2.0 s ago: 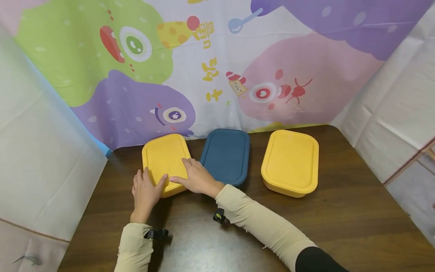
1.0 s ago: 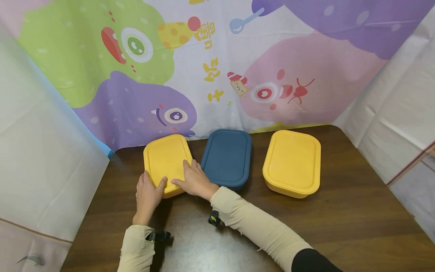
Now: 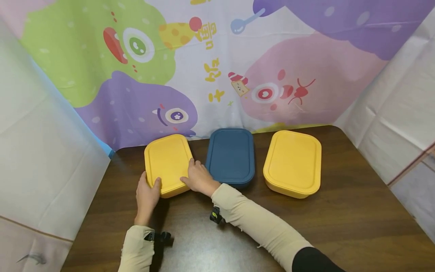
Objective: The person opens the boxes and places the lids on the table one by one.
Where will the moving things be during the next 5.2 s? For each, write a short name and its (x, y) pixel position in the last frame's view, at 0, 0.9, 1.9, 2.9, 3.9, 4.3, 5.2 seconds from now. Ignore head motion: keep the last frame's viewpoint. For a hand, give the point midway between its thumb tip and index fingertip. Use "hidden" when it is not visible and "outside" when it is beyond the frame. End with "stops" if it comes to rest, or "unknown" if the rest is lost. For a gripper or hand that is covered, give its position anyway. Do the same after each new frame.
yellow plastic lid: (169, 163) (169, 164) (166, 165) (159, 167) stops
yellow plastic box base: (170, 169) (170, 169) (168, 171) (161, 172) stops
left hand: (152, 173) (150, 174) (145, 174) (137, 174) (135, 175) (135, 175) (140, 174)
right hand: (186, 166) (190, 165) (187, 169) (178, 175) stops

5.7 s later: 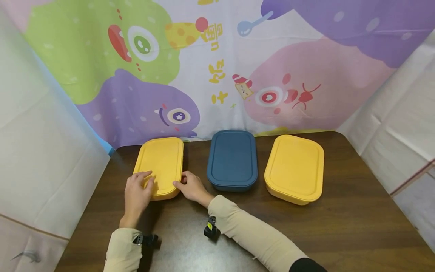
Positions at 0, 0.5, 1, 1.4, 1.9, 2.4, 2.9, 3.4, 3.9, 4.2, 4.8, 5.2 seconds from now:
yellow plastic lid: (158, 166) (158, 166) (158, 166) (158, 166) (158, 166) (158, 166) (158, 165) (157, 164) (156, 162) (155, 161) (153, 159) (151, 156)
left hand: (154, 173) (164, 179) (167, 186) (167, 189) (167, 190) (167, 190) (167, 189) (166, 186) (164, 182) (164, 181) (159, 176) (154, 172)

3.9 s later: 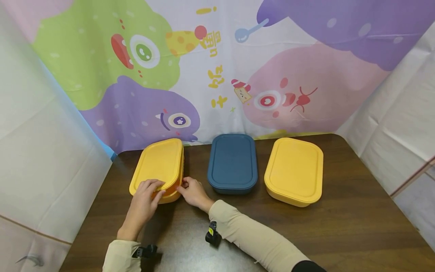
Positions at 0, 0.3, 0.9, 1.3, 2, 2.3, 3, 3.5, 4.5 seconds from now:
yellow plastic lid: (157, 165) (156, 165) (154, 163) (152, 160) (145, 156) (140, 154) (127, 159) (122, 162) (121, 167)
left hand: (165, 185) (165, 184) (160, 179) (155, 175) (140, 172) (132, 170) (114, 170) (105, 171) (104, 176)

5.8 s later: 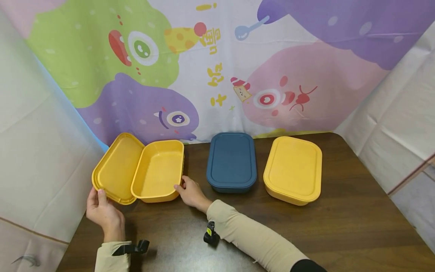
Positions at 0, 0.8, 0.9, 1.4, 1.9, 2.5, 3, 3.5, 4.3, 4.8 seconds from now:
yellow plastic lid: (118, 168) (118, 170) (117, 171) (116, 173) (116, 176) (118, 179) stops
left hand: (103, 183) (104, 188) (105, 188) (104, 191) (101, 195) (104, 203) (107, 207) (106, 209) (112, 187) (129, 178)

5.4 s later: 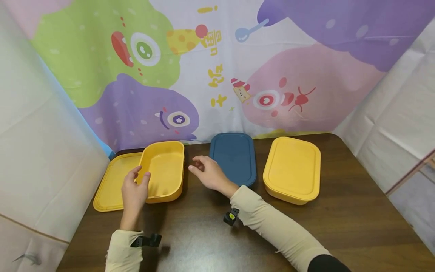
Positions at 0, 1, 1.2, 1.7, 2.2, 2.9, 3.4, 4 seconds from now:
left hand: (147, 169) (177, 163) (184, 162) (197, 164) (205, 169) (208, 173) (211, 174) (211, 175)
right hand: (191, 162) (206, 159) (210, 159) (220, 160) (230, 160) (242, 164) (245, 167) (247, 169)

